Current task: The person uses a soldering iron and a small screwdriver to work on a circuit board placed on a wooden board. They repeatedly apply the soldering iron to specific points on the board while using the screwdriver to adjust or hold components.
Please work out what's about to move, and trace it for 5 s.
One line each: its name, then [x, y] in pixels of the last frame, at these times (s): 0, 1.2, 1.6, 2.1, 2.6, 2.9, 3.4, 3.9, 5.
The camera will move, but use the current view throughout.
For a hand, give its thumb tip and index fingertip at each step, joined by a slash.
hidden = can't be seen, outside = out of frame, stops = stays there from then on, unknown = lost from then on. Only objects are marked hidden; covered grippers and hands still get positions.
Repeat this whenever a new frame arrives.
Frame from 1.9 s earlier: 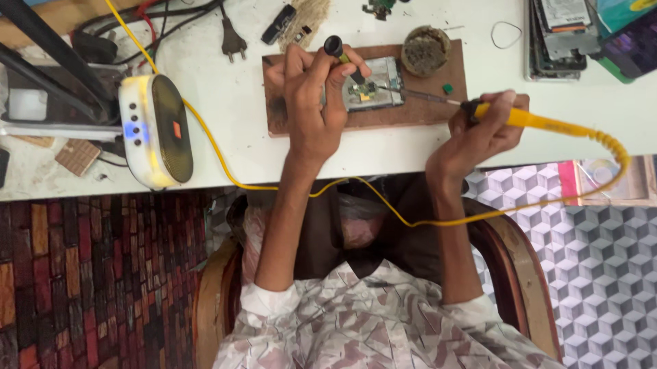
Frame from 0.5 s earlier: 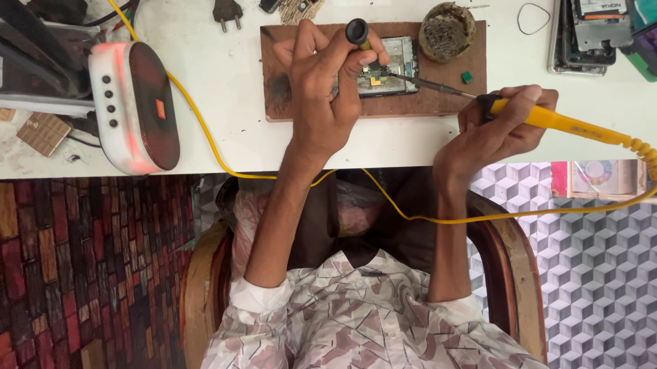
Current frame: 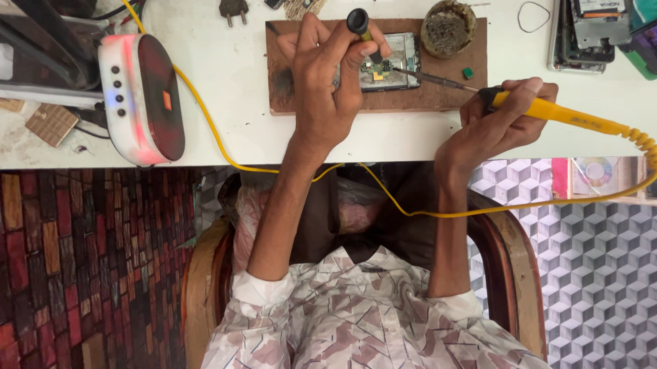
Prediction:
small black and yellow-green screwdriver: [366, 38] [367, 41] [368, 46] [365, 50] [366, 52] [368, 52] [365, 56] [367, 51] hidden
left hand: [370, 42]/[384, 42] [374, 44]/[387, 50] [372, 50]/[387, 58] [369, 51]/[382, 58] [367, 53]/[380, 59] [369, 52]/[382, 58] [366, 56]/[379, 56] [364, 51]/[379, 54] [366, 56]/[378, 62]

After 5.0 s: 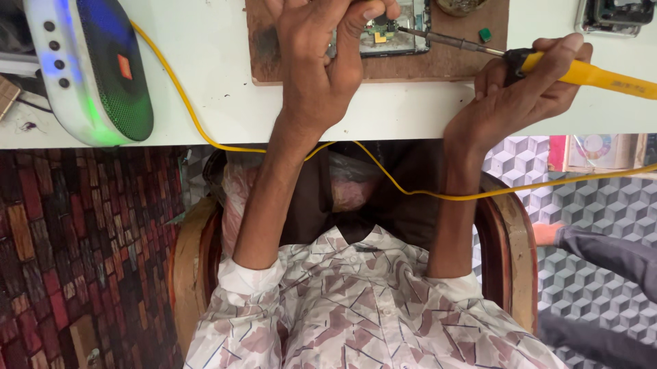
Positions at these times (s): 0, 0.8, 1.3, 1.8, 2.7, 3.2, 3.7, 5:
yellow soldering iron: [576, 72] [577, 75] [577, 76] [578, 74] [598, 73] [652, 43] [626, 39] [568, 101]
left hand: outside/[388, 4] [374, 0]/[386, 15] [369, 5]/[387, 14] [365, 6]/[383, 12] outside/[384, 6] outside/[404, 3] outside outside
right hand: [584, 47]/[536, 62] [580, 53]/[535, 67] [579, 57]/[541, 65] [581, 48]/[542, 61] [604, 51]/[563, 54] outside/[629, 21] [612, 10]/[599, 19] [568, 70]/[536, 81]

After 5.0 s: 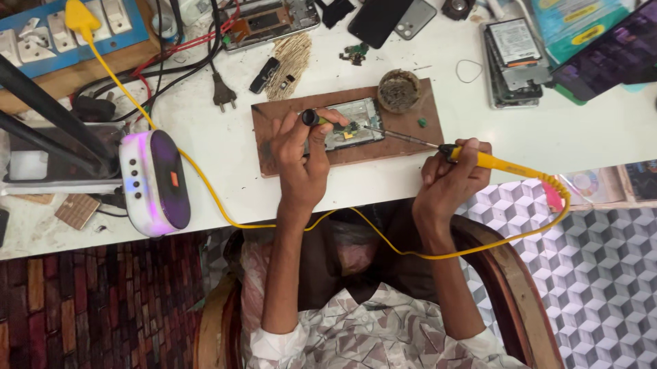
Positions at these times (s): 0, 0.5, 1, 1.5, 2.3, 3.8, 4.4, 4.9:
yellow soldering iron: [483, 160] [476, 157] [473, 155] [472, 155] [473, 155] [469, 156] [472, 158] [470, 152]
left hand: [327, 118]/[340, 123] [326, 118]/[339, 119] [326, 120]/[337, 120] [325, 120]/[337, 119] [325, 122]/[335, 123] [325, 122]/[337, 122] [314, 121]/[324, 116] [326, 125]/[335, 120]
right hand: [475, 140]/[458, 150] [470, 139]/[452, 147] [468, 138]/[449, 147] [466, 137]/[448, 146] [468, 136]/[447, 146] [463, 137]/[444, 145] [464, 140]/[446, 147] [463, 133]/[445, 144]

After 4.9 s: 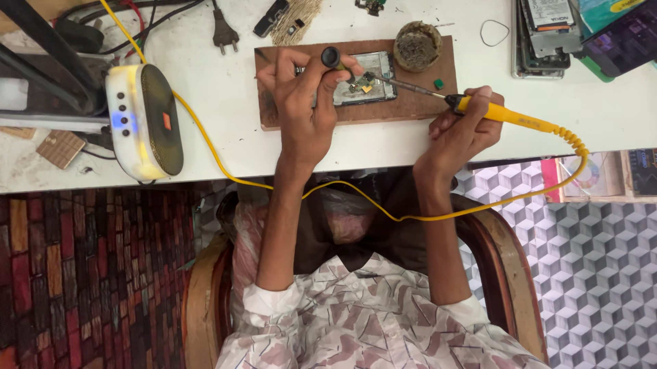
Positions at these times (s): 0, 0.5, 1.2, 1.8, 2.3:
yellow soldering iron: [494, 112] [490, 111] [484, 122] [483, 120] [491, 121]
right hand: [490, 90]/[467, 102] [487, 89]/[466, 101] [478, 99]/[461, 110] [478, 101]/[460, 108] [488, 100]/[470, 109]

